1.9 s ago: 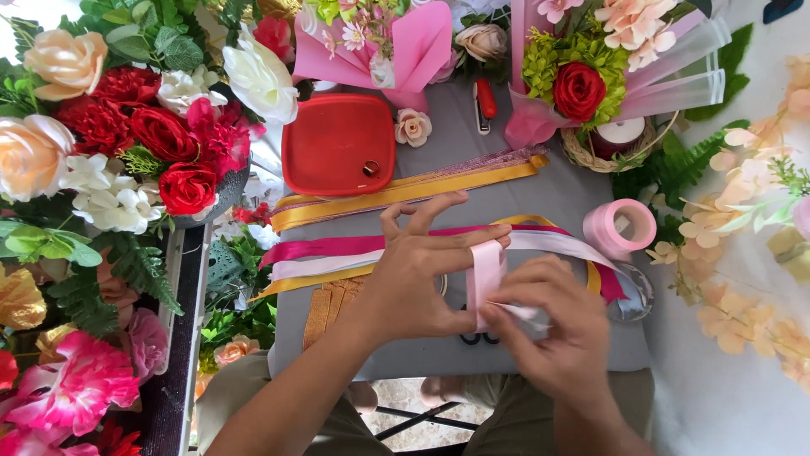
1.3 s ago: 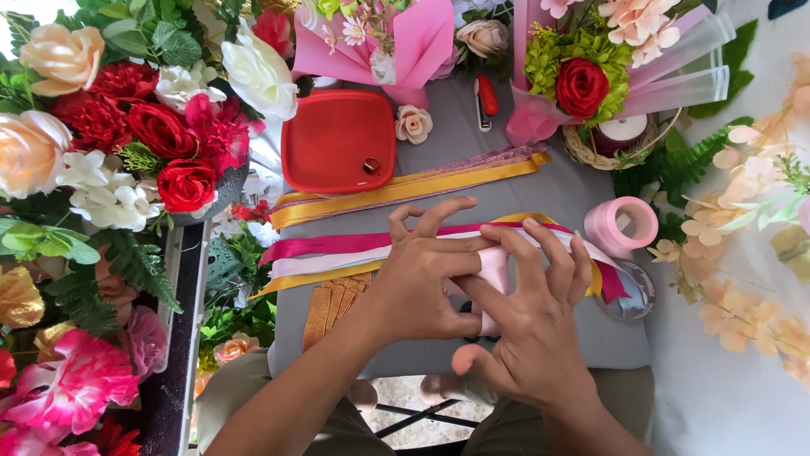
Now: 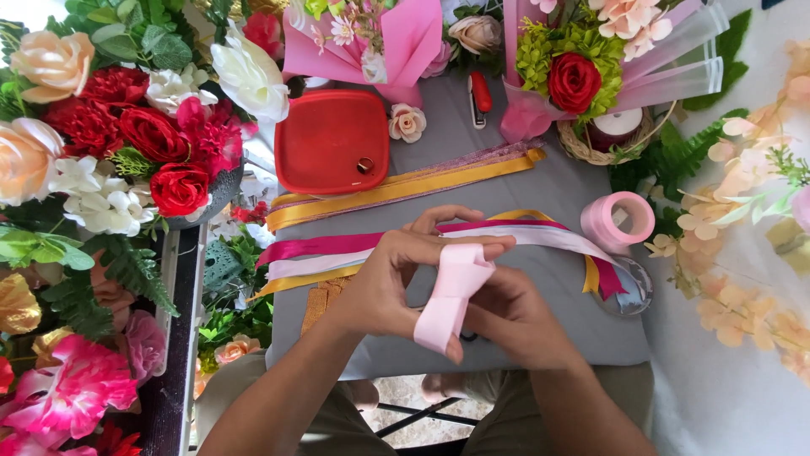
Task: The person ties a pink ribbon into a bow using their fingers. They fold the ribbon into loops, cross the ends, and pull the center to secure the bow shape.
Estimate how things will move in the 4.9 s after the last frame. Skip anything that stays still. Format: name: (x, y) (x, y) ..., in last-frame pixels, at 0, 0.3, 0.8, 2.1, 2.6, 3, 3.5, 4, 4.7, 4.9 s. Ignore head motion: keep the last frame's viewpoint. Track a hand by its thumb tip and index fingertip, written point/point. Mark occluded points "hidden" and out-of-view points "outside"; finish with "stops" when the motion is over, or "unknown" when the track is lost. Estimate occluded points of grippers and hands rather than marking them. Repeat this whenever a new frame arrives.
light pink satin ribbon: (453, 294) (460, 295) (478, 304) (467, 279) (462, 265) stops
left hand: (454, 359)/(493, 256) (469, 357)/(500, 249) (493, 330)/(507, 278) (483, 307)/(476, 261) (468, 270)/(479, 222) (470, 283)/(479, 235) (466, 283)/(473, 247) (457, 283)/(468, 255) (462, 289)/(475, 251) (466, 290)/(477, 248)
right hand: (455, 310)/(446, 294) (503, 292)/(505, 292) (509, 301)/(502, 288) (484, 248)/(484, 244) (457, 251)/(471, 234) (458, 253)/(471, 246) (477, 248)/(470, 247) (461, 262)/(454, 244) (467, 255)/(466, 253) (471, 257)/(470, 258)

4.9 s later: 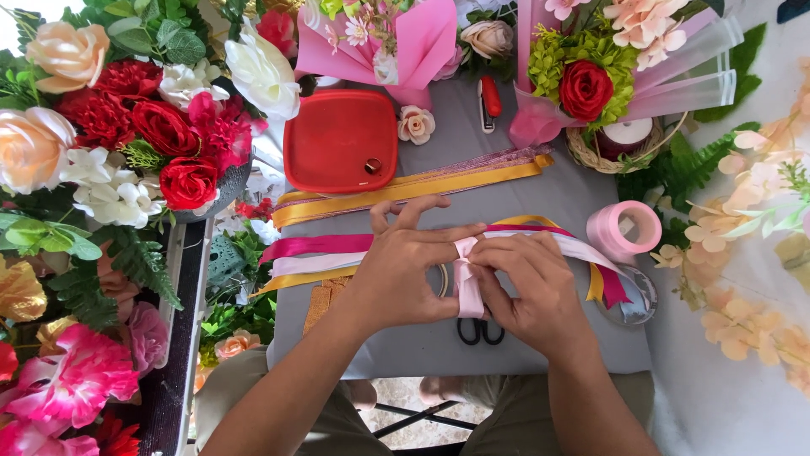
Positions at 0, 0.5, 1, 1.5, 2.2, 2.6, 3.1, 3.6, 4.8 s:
left hand: (470, 294)/(483, 253) (470, 302)/(473, 273) (489, 314)/(490, 252) (481, 299)/(487, 250) (472, 299)/(484, 258) (476, 291)/(485, 253) (470, 292)/(486, 243) (463, 292)/(479, 255) (479, 310)/(469, 264)
right hand: (476, 262)/(475, 262) (466, 306)/(465, 256) (473, 279)/(473, 277) (468, 287)/(473, 262) (469, 290)/(474, 268) (476, 283)/(492, 263) (480, 269)/(470, 253) (478, 268)/(476, 251) (489, 275)/(497, 249)

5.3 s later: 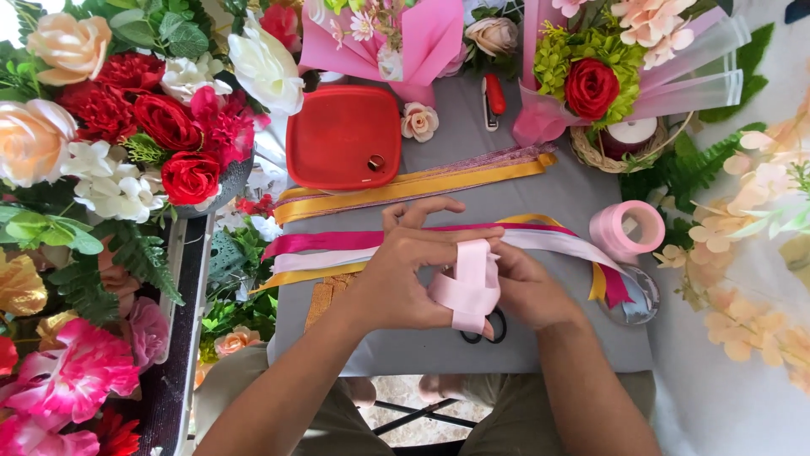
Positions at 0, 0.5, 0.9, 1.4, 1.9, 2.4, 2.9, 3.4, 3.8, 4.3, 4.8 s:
light pink satin ribbon: (470, 285) (472, 288) (465, 276) (465, 274) (467, 273) (465, 271) (469, 278) (466, 280) (461, 274) stops
left hand: (487, 336)/(492, 270) (490, 337)/(500, 243) (484, 321)/(485, 252) (490, 306)/(487, 252) (484, 302)/(483, 249) (483, 304)/(480, 250) (461, 291)/(461, 271) (460, 296)/(458, 278) (461, 291)/(456, 274) (455, 286)/(452, 268) (455, 288)/(453, 266)
right hand: (476, 278)/(460, 251) (466, 270)/(455, 254) (492, 261)/(497, 262) (488, 261)/(480, 239) (484, 243)/(481, 242) (482, 247)/(490, 230) (471, 246)/(474, 244) (465, 256)/(466, 253) (465, 257)/(461, 248) (460, 265)/(454, 252) (460, 267)/(456, 263)

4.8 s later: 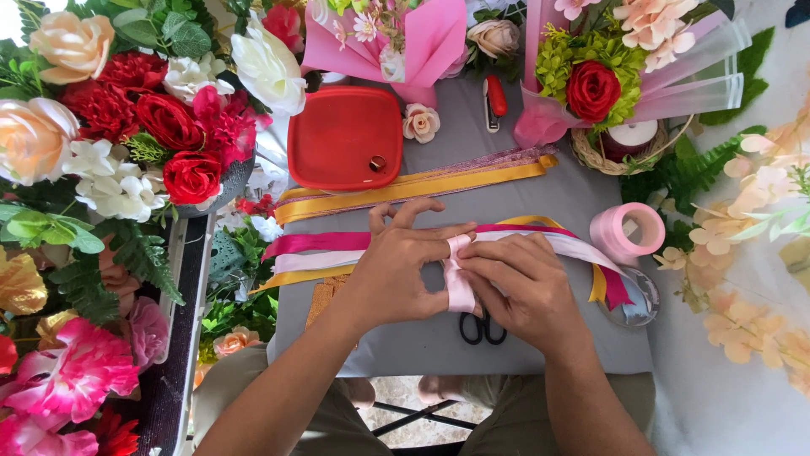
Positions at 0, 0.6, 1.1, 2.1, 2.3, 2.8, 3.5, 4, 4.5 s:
light pink satin ribbon: (458, 272) (464, 276) (462, 277) (457, 271) (457, 272) (448, 266) (441, 268) (443, 273) (446, 274)
left hand: (456, 291)/(454, 268) (471, 302)/(462, 278) (461, 300)/(459, 278) (457, 289)/(456, 269) (461, 294)/(465, 264) (462, 288)/(462, 241) (459, 303)/(462, 237) (464, 318)/(471, 243) (470, 314)/(473, 244)
right hand: (461, 270)/(457, 265) (480, 261)/(475, 249) (473, 270)/(465, 262) (472, 264)/(469, 260) (469, 265)/(469, 268) (479, 265)/(480, 260) (471, 281)/(477, 295) (468, 296)/(475, 309) (473, 284)/(447, 280)

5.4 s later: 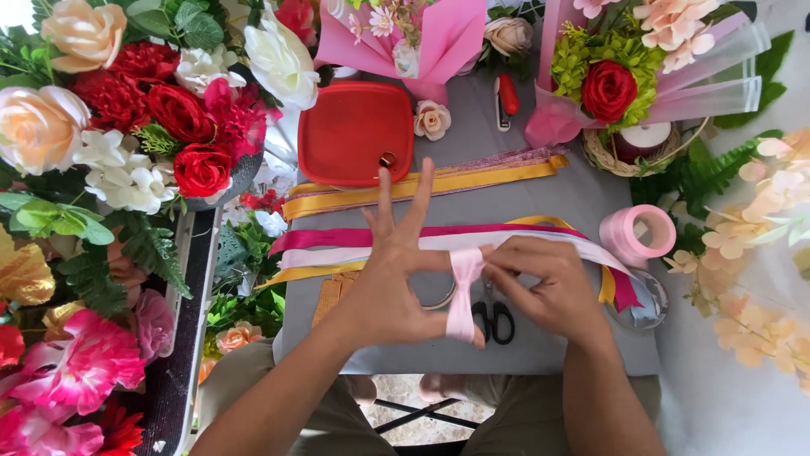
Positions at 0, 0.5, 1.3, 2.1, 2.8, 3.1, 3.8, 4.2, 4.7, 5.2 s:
light pink satin ribbon: (463, 289) (443, 267) (461, 286) (460, 287) (455, 285) (454, 283) (454, 287) (457, 298) (447, 282) (446, 283)
left hand: (486, 342)/(492, 279) (469, 309)/(471, 236) (481, 318)/(466, 292) (483, 321)/(490, 268) (479, 317)/(486, 256) (477, 317)/(478, 273) (477, 320)/(484, 266) (479, 344)/(491, 286) (474, 318)/(474, 282) (472, 322)/(475, 258)
right hand: (485, 266)/(479, 266) (479, 310)/(468, 313) (473, 287)/(465, 293) (475, 278)/(468, 280) (472, 293)/(461, 299) (479, 283)/(475, 256) (493, 273)/(494, 276) (523, 247)/(522, 253) (541, 238)/(535, 245) (558, 223)/(548, 239)

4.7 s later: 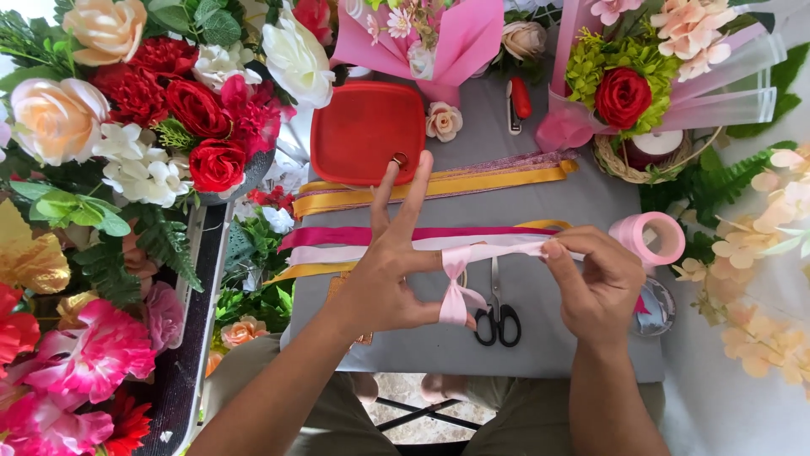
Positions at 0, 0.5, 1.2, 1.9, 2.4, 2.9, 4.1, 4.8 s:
light pink satin ribbon: (456, 282) (455, 284) (443, 261) (459, 278) (464, 286) (463, 277) (477, 284) (469, 270)
left hand: (483, 319)/(484, 283) (480, 323)/(486, 260) (463, 272)/(461, 229) (475, 289)/(482, 256) (478, 304)/(450, 293) (462, 280)/(465, 272) (464, 290)/(481, 280) (477, 288)/(466, 276)
right hand: (551, 242)/(544, 248) (568, 227)/(557, 243) (579, 254)/(576, 269) (476, 286)/(476, 293) (491, 292)/(473, 279) (487, 284)/(483, 288) (481, 284)/(478, 289) (487, 270)/(481, 274)

